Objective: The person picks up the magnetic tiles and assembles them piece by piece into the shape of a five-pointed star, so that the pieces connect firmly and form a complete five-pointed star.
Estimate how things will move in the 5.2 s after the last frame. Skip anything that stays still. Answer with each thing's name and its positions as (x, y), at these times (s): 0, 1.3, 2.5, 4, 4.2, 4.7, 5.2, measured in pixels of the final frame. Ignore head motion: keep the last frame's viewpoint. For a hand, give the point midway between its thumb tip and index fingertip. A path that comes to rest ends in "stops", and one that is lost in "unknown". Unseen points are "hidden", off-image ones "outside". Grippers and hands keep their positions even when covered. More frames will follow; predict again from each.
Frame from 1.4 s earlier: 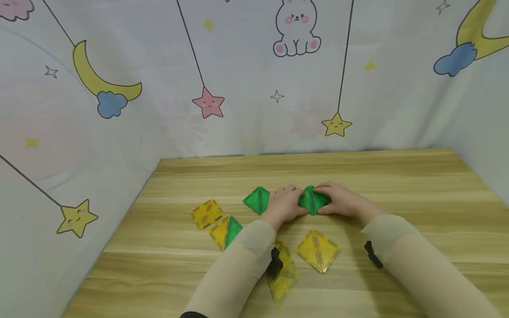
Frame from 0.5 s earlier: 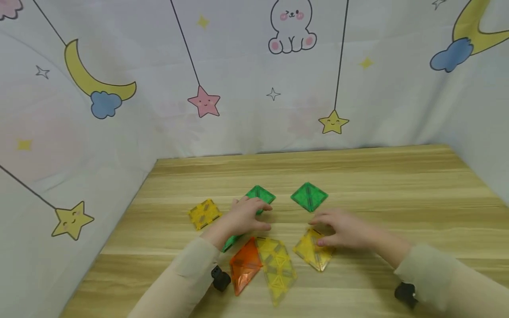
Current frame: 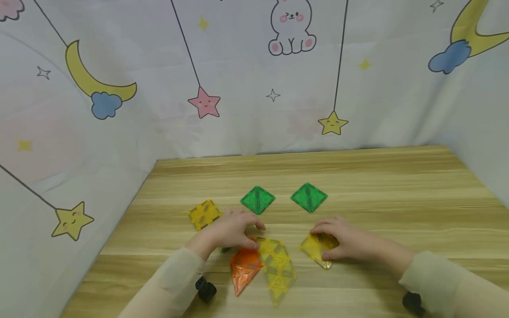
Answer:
yellow diamond-shaped magnetic tile pair: (320, 247) (348, 219) stops
orange and yellow magnetic tile assembly: (265, 263) (285, 257) (298, 254) stops
left hand: (259, 236) (277, 242) (288, 239) (264, 249) (263, 252) stops
right hand: (310, 242) (336, 214) (313, 244) (316, 252) stops

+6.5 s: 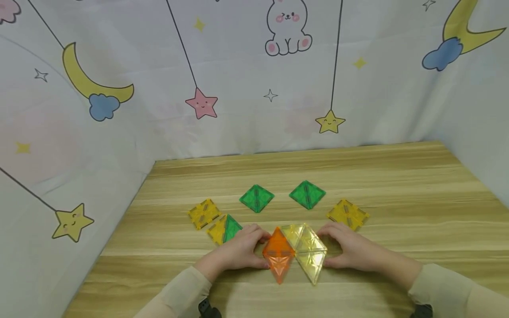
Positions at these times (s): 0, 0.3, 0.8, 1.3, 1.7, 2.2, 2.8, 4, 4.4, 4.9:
orange and yellow magnetic tile assembly: (296, 250) (295, 250) (296, 250) (295, 250) (295, 250) (289, 244) (290, 240) (291, 240) (292, 243) (292, 244)
left hand: (266, 250) (266, 249) (266, 249) (267, 249) (271, 245) (274, 235) (278, 229) (283, 229) stops
right hand: (312, 247) (312, 246) (305, 242) (290, 231) (286, 233) (286, 231) (290, 228) (291, 231) stops

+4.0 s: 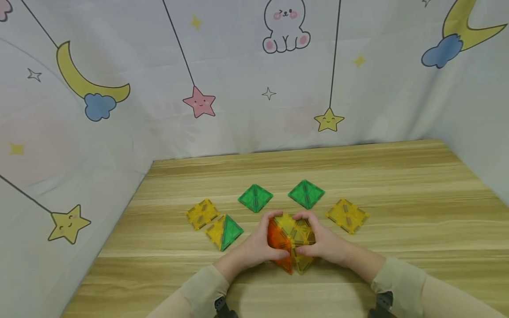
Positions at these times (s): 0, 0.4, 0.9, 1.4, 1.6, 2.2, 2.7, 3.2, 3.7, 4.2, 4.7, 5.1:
orange and yellow magnetic tile assembly: (290, 240) (291, 244) (291, 244) (291, 249) (292, 250) (293, 251) (291, 255) (292, 258) stops
left hand: (281, 229) (281, 232) (282, 231) (282, 234) (282, 234) (284, 236) (284, 241) (280, 245) (281, 247) (280, 244) (281, 224) (287, 236)
right hand: (289, 231) (289, 233) (287, 233) (287, 236) (288, 235) (289, 236) (291, 240) (291, 244) (292, 247) (294, 241) (318, 220) (331, 215)

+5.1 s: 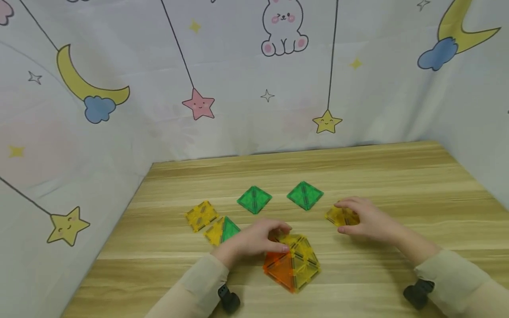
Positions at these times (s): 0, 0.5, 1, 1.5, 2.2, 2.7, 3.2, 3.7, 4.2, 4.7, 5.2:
yellow diamond-shaped magnetic tile pair: (344, 216) (343, 216) (346, 216) (333, 227) (299, 229) (299, 228) (295, 226) (293, 225) (290, 221) (289, 223) (290, 231)
orange and yellow magnetic tile assembly: (291, 262) (294, 274) (295, 279) stops
left hand: (286, 237) (288, 250) (289, 237) (296, 226) (287, 227) (286, 227) (284, 224) (280, 223) (278, 216) (276, 211) (275, 218)
right hand: (330, 216) (329, 216) (342, 213) (329, 225) (299, 226) (303, 226) (298, 224) (296, 222) (294, 213) (291, 209) (291, 215)

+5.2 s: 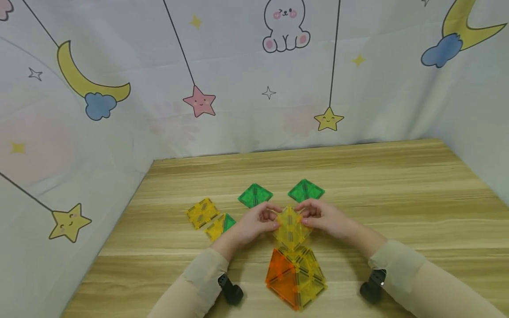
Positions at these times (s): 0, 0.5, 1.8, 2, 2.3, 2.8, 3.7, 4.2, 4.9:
green diamond-shaped magnetic tile pair: (306, 192) (306, 192) (306, 192) (306, 192) (306, 192) (305, 193) (313, 208) (317, 214) (315, 217)
yellow diamond-shaped magnetic tile pair: (291, 229) (293, 235) (290, 235) (288, 232) (283, 231) (279, 232) (272, 234) (276, 239) (276, 239)
orange and yellow magnetic tile assembly: (296, 276) (296, 276) (294, 273) (291, 266) (291, 265) (288, 264) (278, 267) (282, 269) (282, 269)
left hand: (276, 216) (277, 222) (280, 221) (278, 218) (281, 215) (279, 216) (271, 219) (284, 205) (302, 207)
right hand: (292, 213) (293, 218) (289, 223) (286, 219) (284, 217) (302, 195) (316, 214) (323, 212) (317, 213)

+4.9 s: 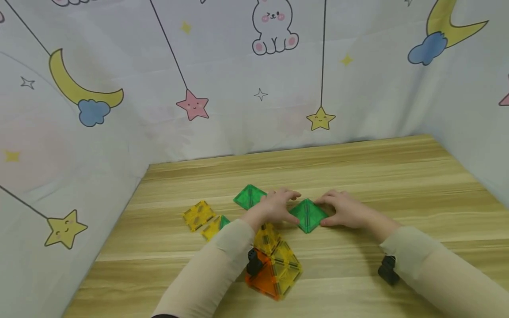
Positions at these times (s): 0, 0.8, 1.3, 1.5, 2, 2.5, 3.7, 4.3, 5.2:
green diamond-shaped magnetic tile pair: (308, 216) (306, 216) (306, 214) (305, 216) (304, 216) (308, 215) (306, 224) (303, 236) (299, 245)
left hand: (295, 206) (294, 213) (293, 212) (293, 213) (293, 214) (298, 211) (295, 213) (292, 223) (284, 242)
right hand: (310, 211) (311, 213) (309, 212) (308, 212) (307, 213) (309, 208) (303, 211) (300, 222) (298, 235)

